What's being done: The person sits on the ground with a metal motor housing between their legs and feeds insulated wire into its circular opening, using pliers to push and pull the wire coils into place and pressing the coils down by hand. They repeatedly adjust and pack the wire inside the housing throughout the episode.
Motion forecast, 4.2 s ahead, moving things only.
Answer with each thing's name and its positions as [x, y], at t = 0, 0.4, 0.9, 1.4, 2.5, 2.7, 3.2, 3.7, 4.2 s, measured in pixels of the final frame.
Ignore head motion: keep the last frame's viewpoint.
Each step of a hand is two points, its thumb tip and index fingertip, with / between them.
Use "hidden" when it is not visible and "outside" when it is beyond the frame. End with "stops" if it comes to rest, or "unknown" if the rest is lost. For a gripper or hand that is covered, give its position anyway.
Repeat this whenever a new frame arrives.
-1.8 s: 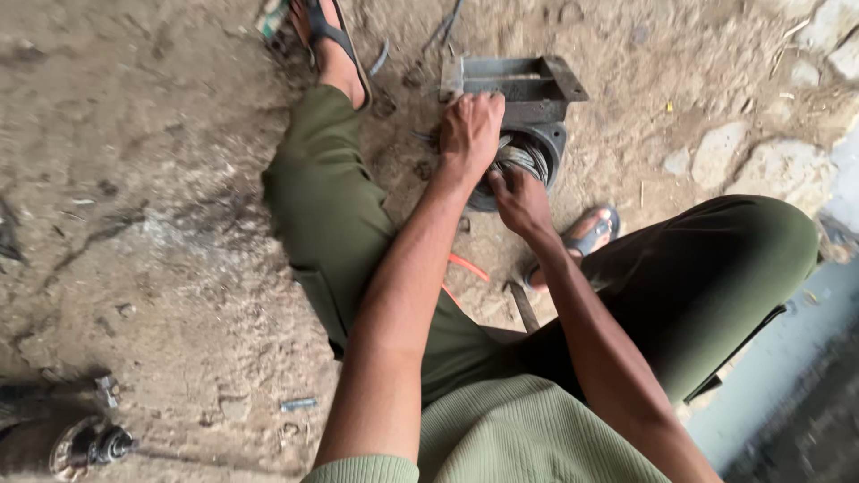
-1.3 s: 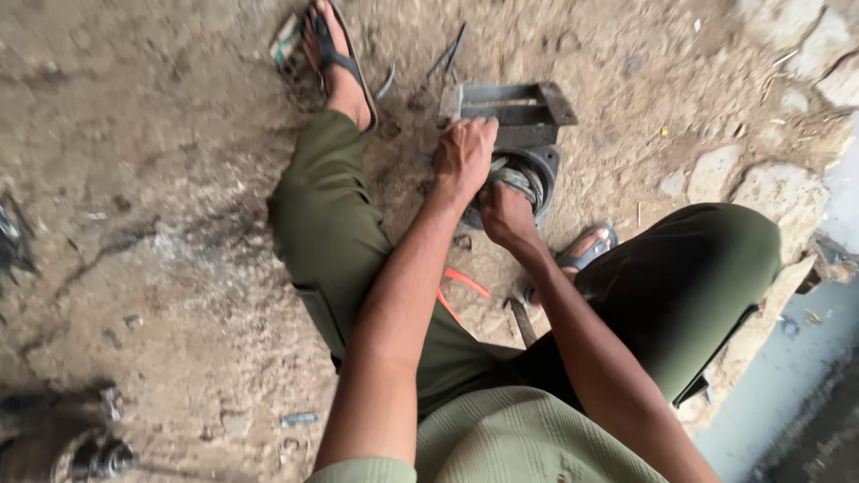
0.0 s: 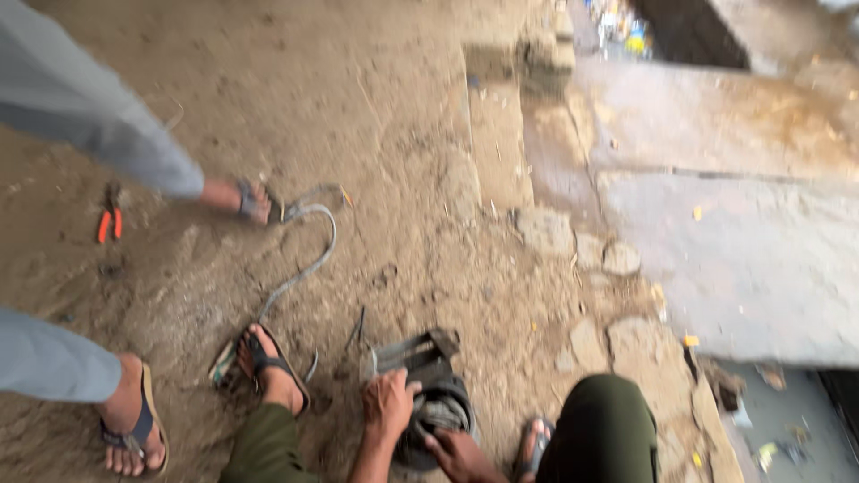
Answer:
bundle of grey winding wire: hidden hidden hidden hidden [455, 443] [454, 445] [462, 437] [459, 436] [429, 432]
left hand: [419, 383]/[403, 374] [419, 379]/[406, 380] [416, 382]/[401, 375] [410, 384]/[396, 374] [416, 391]/[400, 380] [416, 393]/[399, 384] [421, 392]/[404, 393] [423, 389]/[407, 388] [422, 387]/[407, 378]
right hand: [425, 439]/[438, 446] [416, 424]/[430, 432] [412, 422]/[427, 432] [415, 434]/[425, 428] [461, 448]/[455, 448] [458, 451]/[454, 449] [463, 424]/[468, 420] [458, 427]/[463, 424] [421, 434]/[436, 452]

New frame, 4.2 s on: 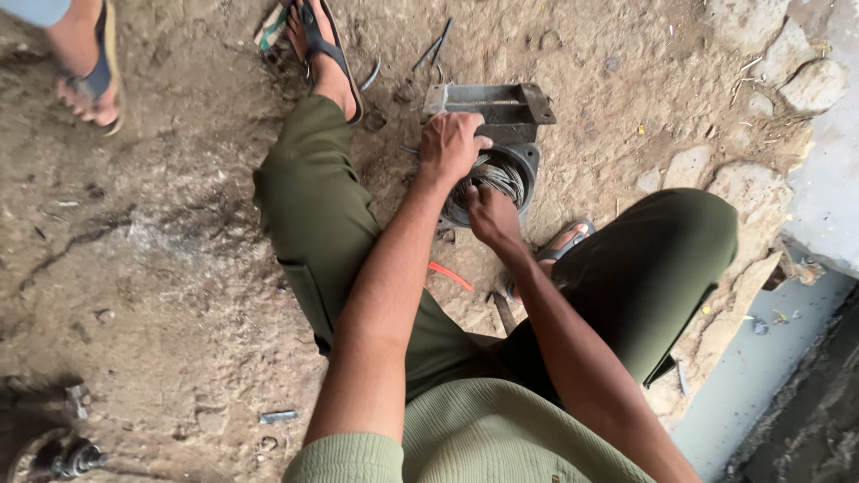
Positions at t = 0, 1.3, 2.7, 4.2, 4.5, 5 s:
left hand: [491, 141]/[478, 125] [504, 143]/[493, 130] stops
right hand: [471, 186]/[477, 208] [487, 195]/[497, 211] [470, 187]/[488, 216] [494, 195]/[504, 219] [480, 201]/[488, 225] [474, 186]/[477, 215]

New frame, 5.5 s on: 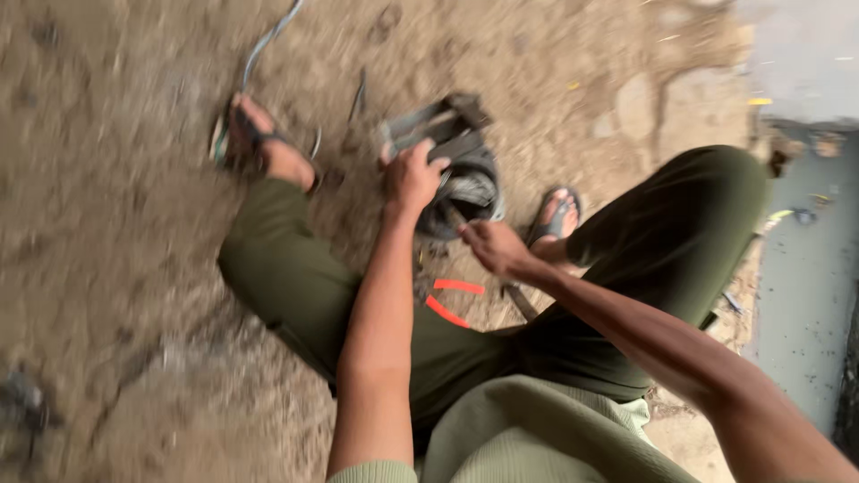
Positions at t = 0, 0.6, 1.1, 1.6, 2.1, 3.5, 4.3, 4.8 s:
bundle of grey winding wire: [459, 221] [482, 228] [468, 229] [463, 236] [448, 212] [468, 222] [490, 228] [500, 230]
left hand: [446, 158]/[431, 144] [438, 160]/[426, 149] [449, 155]/[434, 143] [446, 161]/[432, 149] [448, 151]/[433, 134] [434, 149]/[419, 136] [417, 97]/[405, 93] [411, 9]/[420, 30]
right hand: [460, 229]/[469, 243] [467, 242]/[485, 258] [470, 240]/[489, 256] [469, 246]/[476, 260] [433, 219]/[455, 237] [483, 236]/[484, 245] [503, 232]/[508, 247] [516, 238]/[523, 260]

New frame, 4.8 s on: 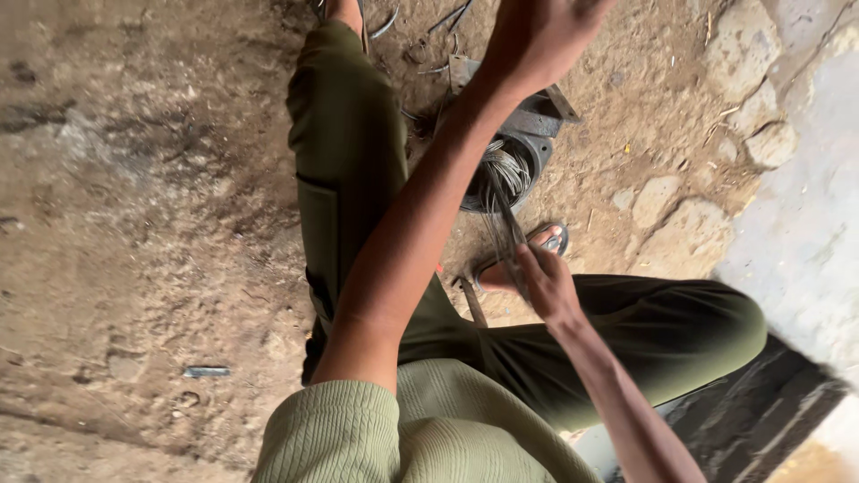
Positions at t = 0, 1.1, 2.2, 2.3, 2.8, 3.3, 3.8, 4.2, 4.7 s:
bundle of grey winding wire: [510, 235] [675, 228] [732, 147] [724, 151] [721, 164] [694, 155] [680, 156] [672, 164] [675, 152]
left hand: outside/[591, 5] outside/[551, 10] [631, 154]/[691, 67] [625, 154]/[686, 77] [623, 160]/[659, 123] [641, 183]/[629, 161] [638, 189]/[618, 178] [612, 165]/[581, 167] [637, 207]/[603, 195]
right hand: [521, 251]/[510, 273] [730, 252]/[681, 246] [790, 153]/[745, 145] [795, 151]/[749, 147] outside/[804, 115] outside/[798, 109] outside/[819, 146] outside/[816, 135] outside/[812, 133]

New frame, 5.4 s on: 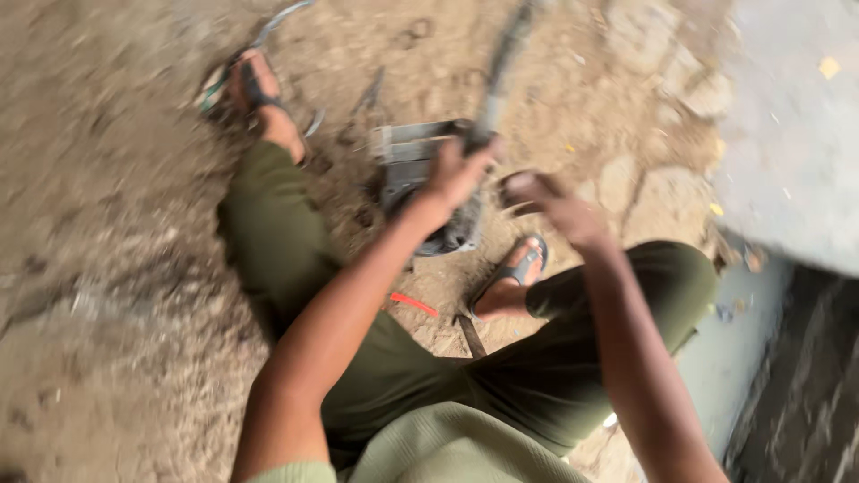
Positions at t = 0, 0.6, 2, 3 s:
bundle of grey winding wire: [499, 74] [499, 123] [549, 103] [549, 103]
left hand: [503, 142]/[497, 159] [494, 122]/[489, 120] [458, 99]/[458, 95] [452, 192]/[441, 150]
right hand: [519, 184]/[505, 185] [500, 200]/[498, 188] [459, 235]/[473, 193] [425, 260]/[456, 218]

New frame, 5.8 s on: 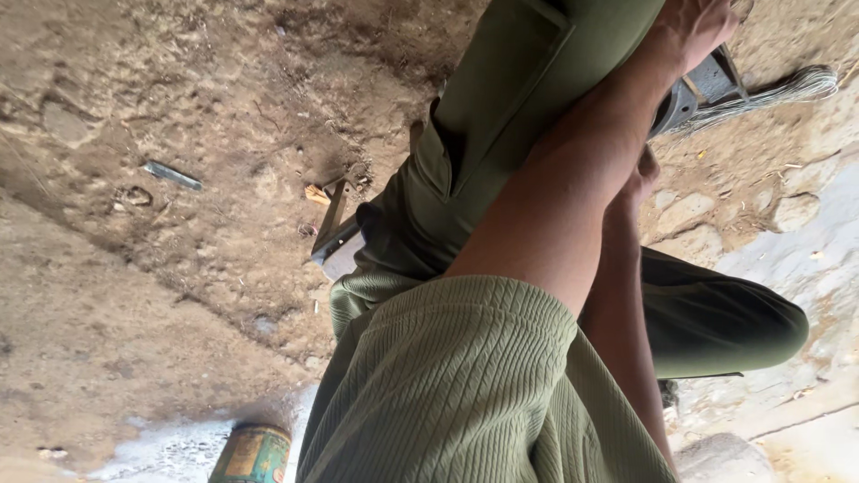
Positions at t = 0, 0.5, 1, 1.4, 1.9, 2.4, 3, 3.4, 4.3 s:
right hand: [625, 120]/[612, 139] [662, 113]/[650, 125] [646, 103]/[638, 125] [644, 107]/[634, 123] [639, 109]/[626, 113] [597, 142]/[590, 153] [636, 150]/[616, 153] [651, 138]/[632, 133] [650, 133]/[627, 163]

